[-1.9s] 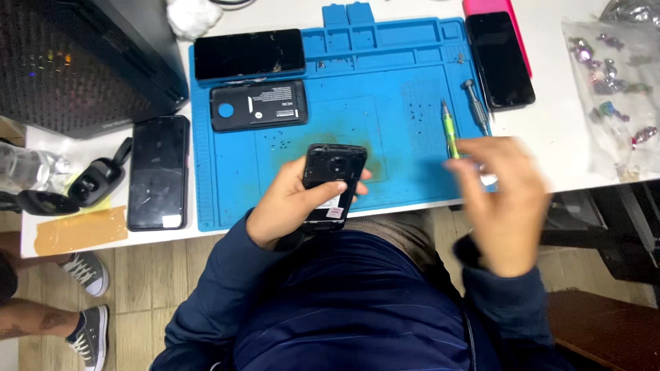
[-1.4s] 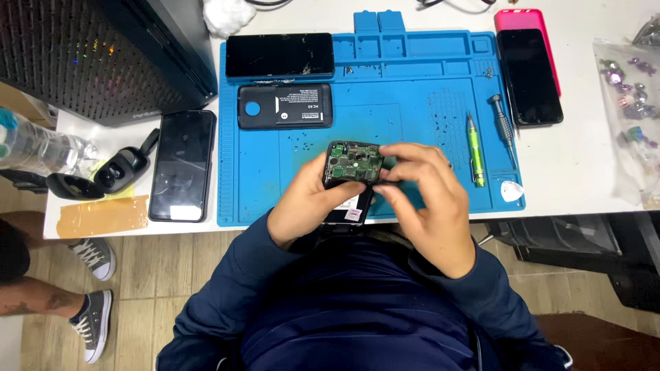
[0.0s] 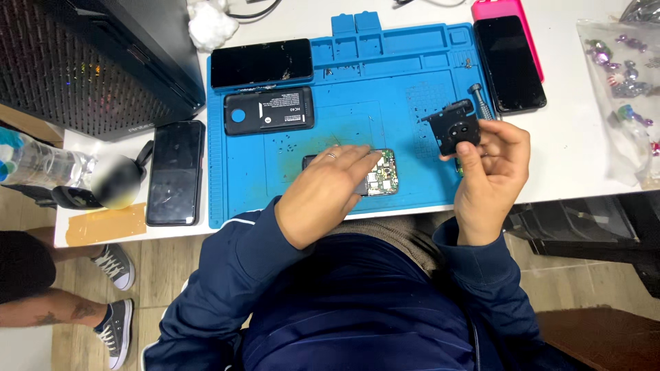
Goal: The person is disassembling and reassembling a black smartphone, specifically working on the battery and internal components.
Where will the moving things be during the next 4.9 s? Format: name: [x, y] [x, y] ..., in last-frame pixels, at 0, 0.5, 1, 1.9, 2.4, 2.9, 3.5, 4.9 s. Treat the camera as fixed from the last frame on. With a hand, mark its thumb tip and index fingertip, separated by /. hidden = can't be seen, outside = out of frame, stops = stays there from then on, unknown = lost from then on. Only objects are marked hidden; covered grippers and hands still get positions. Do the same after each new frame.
black plastic motherboard cover: [453, 127] [459, 124] [428, 107] [389, 97] stops
left hand: [352, 196]/[376, 157] [352, 203]/[376, 165] [328, 200]/[340, 177] outside/[75, 236] outside outside/[84, 244] outside/[95, 305] [264, 116]/[269, 107]
right hand: [464, 138]/[484, 123] [457, 141]/[474, 120] [434, 125]/[449, 108] [391, 124]/[382, 118] unknown

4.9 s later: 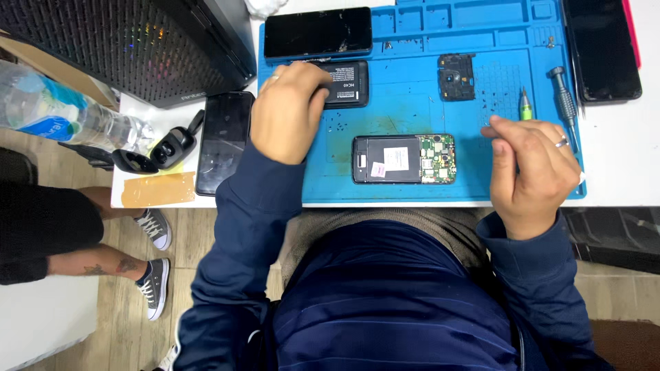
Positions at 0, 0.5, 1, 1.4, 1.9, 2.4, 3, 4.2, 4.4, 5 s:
black phone battery: [340, 82] [345, 80] [340, 62] [396, 142] [395, 168] [417, 189] [404, 165] [398, 171] [396, 174] [389, 162]
left hand: [320, 92]/[327, 82] [350, 95]/[317, 63] [337, 94]/[324, 53] [362, 151]/[403, 115] [380, 174]/[400, 157] [408, 199]/[416, 167] [378, 167]/[389, 171] [374, 175]/[383, 180] [373, 173]/[384, 183] [375, 167]/[384, 172]
right hand: [503, 139]/[492, 123] [509, 143]/[495, 128] [508, 144]/[494, 128] [463, 176]/[466, 131] [418, 208]/[421, 175] [439, 199]/[434, 193] [491, 167]/[491, 151] [435, 180]/[443, 164] [433, 182]/[442, 165] [445, 177]/[449, 162]

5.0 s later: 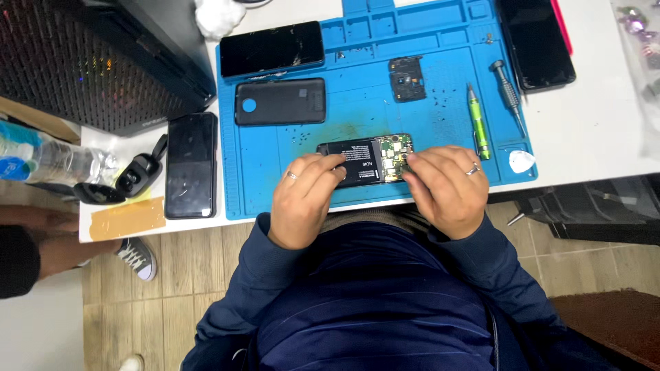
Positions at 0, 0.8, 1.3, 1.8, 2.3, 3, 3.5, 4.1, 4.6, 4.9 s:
left hand: [338, 169]/[347, 174] [347, 181]/[349, 168] [346, 180]/[347, 170] [343, 181]/[345, 172] [346, 183]/[346, 179] [352, 192]/[358, 171] [328, 187]/[325, 163] [339, 190]/[331, 180] [343, 183]/[336, 169] [341, 180]/[331, 169]
right hand: [405, 171]/[406, 157] [391, 180]/[389, 172] [388, 183]/[390, 176] [389, 185]/[390, 176] [390, 184]/[390, 176] [388, 187]/[389, 178] [388, 187]/[387, 177] [389, 189]/[389, 178] [393, 190]/[394, 180] [393, 190]/[396, 180]

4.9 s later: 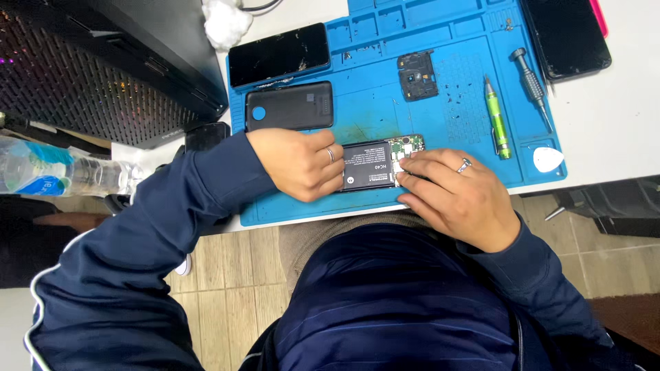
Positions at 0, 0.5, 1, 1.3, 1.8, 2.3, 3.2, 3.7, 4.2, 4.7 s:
black phone battery: [366, 166] [376, 160] [353, 151] [347, 171] [356, 168] [363, 163] stops
left hand: [344, 183]/[335, 171] [366, 172]/[377, 165] [322, 171]/[328, 156] [316, 181]/[320, 170] [341, 187]/[345, 178] [342, 185]/[350, 170] [347, 192]/[352, 179] [358, 194]/[350, 158] [353, 191]/[355, 157] [360, 194]/[360, 161]
right hand: [397, 192]/[401, 181] [399, 191]/[401, 179] [401, 192]/[402, 181] [400, 192]/[401, 183] [398, 192]/[400, 181] [398, 191]/[399, 180] [397, 191]/[398, 179] [397, 191]/[399, 179] [396, 193]/[396, 180] [430, 169]/[429, 151]

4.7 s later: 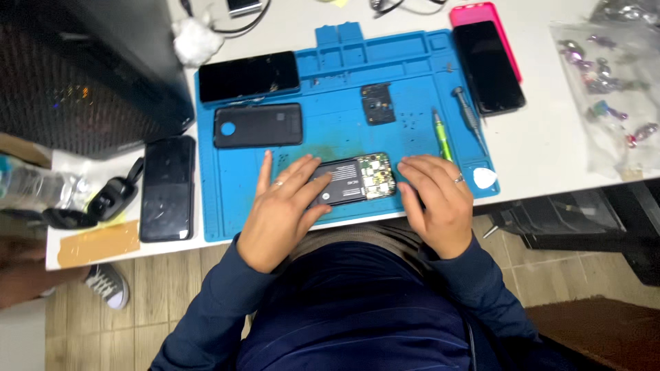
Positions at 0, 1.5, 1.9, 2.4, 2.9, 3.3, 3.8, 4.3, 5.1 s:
left hand: [331, 208]/[331, 177] [341, 225]/[344, 207] [344, 224]/[348, 210] [335, 232]/[346, 222] [339, 228]/[345, 218] [340, 226]/[344, 217] [338, 226]/[342, 220] [296, 240]/[263, 203] [315, 204]/[238, 181]
right hand: [395, 185]/[393, 169] [355, 217]/[352, 202] [353, 221]/[354, 206] [365, 237]/[361, 213] [357, 224]/[358, 210] [351, 220]/[361, 212] [355, 218]/[360, 215] [353, 226]/[361, 214] [358, 228]/[360, 213]

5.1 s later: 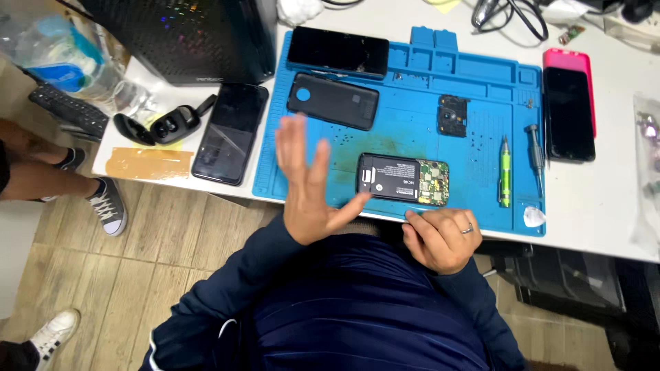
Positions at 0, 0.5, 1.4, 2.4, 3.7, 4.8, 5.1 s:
left hand: [375, 191]/[328, 145] [382, 228]/[387, 213] [410, 232]/[416, 223] [401, 228]/[411, 219] [326, 139]/[327, 132] [154, 161]/[114, 124] [152, 157]/[103, 126]
right hand: [403, 227]/[407, 214] [403, 234]/[409, 224] [416, 236]/[415, 226] [409, 231]/[412, 223] stops

